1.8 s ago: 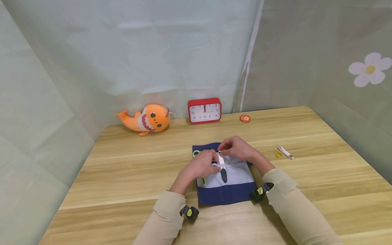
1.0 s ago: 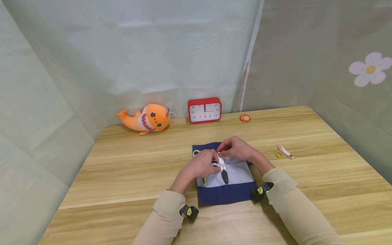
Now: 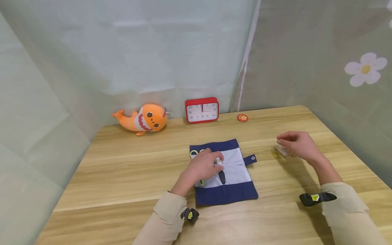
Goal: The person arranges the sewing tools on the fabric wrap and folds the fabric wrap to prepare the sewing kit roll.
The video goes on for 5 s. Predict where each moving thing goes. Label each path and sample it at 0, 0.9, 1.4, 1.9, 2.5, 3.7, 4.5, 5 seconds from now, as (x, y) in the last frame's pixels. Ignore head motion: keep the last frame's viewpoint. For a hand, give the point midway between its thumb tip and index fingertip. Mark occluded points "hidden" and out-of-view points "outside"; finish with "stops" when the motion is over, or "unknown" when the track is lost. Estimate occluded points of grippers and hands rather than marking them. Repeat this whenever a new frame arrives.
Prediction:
small pink and white needle packet: (282, 150) (282, 151) (264, 135) (237, 143) (231, 153) (228, 157) (227, 162) (227, 165)
right hand: (272, 139) (283, 155) (264, 138) (234, 138) (227, 147) (222, 149) (219, 154) (220, 157)

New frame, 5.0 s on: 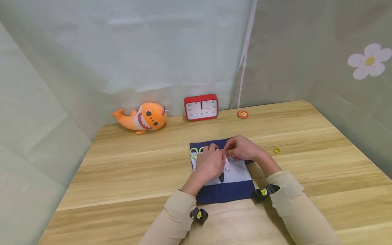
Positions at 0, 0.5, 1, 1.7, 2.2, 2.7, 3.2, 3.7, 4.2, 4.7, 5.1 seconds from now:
gold thimble ring: (277, 150) (277, 150) (277, 150) (277, 150) (277, 150) (277, 150) (276, 151) (252, 142) (239, 151) (238, 155) (239, 155)
left hand: (218, 159) (218, 161) (218, 162) (218, 163) (219, 158) (224, 158) (229, 162) stops
right hand: (219, 154) (220, 156) (221, 156) (248, 137) (274, 144) (271, 150) (270, 151) (246, 143) (232, 154) stops

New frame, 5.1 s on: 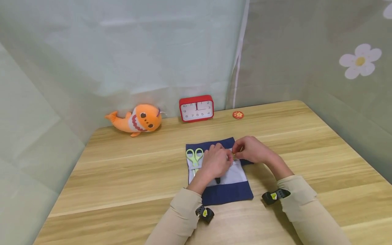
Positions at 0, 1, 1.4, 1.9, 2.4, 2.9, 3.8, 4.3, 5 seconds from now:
right hand: (229, 156) (229, 158) (229, 163) (229, 162) (228, 162) (229, 165) (229, 164) (229, 164) (236, 147)

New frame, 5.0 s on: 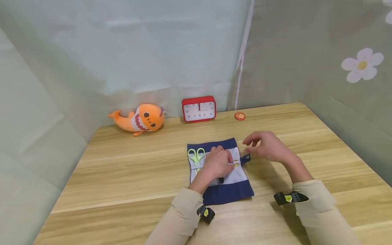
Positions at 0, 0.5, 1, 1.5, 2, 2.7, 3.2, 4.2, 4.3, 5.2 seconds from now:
white thread snips with black cap: (221, 180) (221, 180) (220, 167) (218, 166) (219, 166) (217, 162) (218, 161) (220, 160) stops
small pink and white needle packet: hidden (224, 165) (224, 165) (224, 165) (224, 164) (220, 158) (218, 156) stops
gold thimble ring: (236, 163) (236, 163) (236, 163) (236, 163) (235, 160) (226, 149) (219, 146) (215, 145) stops
left hand: (226, 166) (192, 143) (183, 145) (183, 146) (179, 151) (170, 168) (175, 184) (187, 193) (187, 193) (189, 197)
right hand: (238, 148) (242, 169) (238, 192) (239, 195) (243, 189) (247, 163) (243, 148) (237, 140) stops

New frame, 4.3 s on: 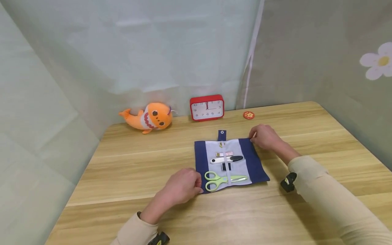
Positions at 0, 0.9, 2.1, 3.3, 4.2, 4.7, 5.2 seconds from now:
navy and grey fabric wrap: (229, 164) (230, 165) (229, 163) (229, 162) (227, 156) stops
left hand: (193, 192) (195, 195) (199, 187) (192, 187) (190, 167) (190, 164) (193, 164)
right hand: (245, 140) (245, 140) (254, 183) (256, 175) (253, 158) (246, 156) (246, 157)

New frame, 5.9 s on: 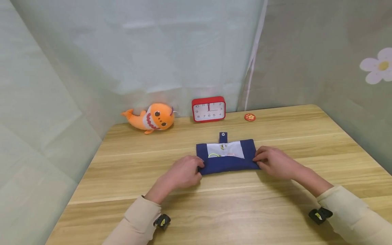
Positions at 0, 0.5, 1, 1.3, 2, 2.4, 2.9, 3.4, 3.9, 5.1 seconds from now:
left hand: (195, 171) (196, 173) (195, 170) (195, 166) (193, 149) (193, 151) (199, 146) (215, 148) stops
right hand: (249, 163) (251, 167) (250, 162) (249, 155) (244, 144) (241, 142) (241, 143) (242, 143) (238, 141) (219, 138)

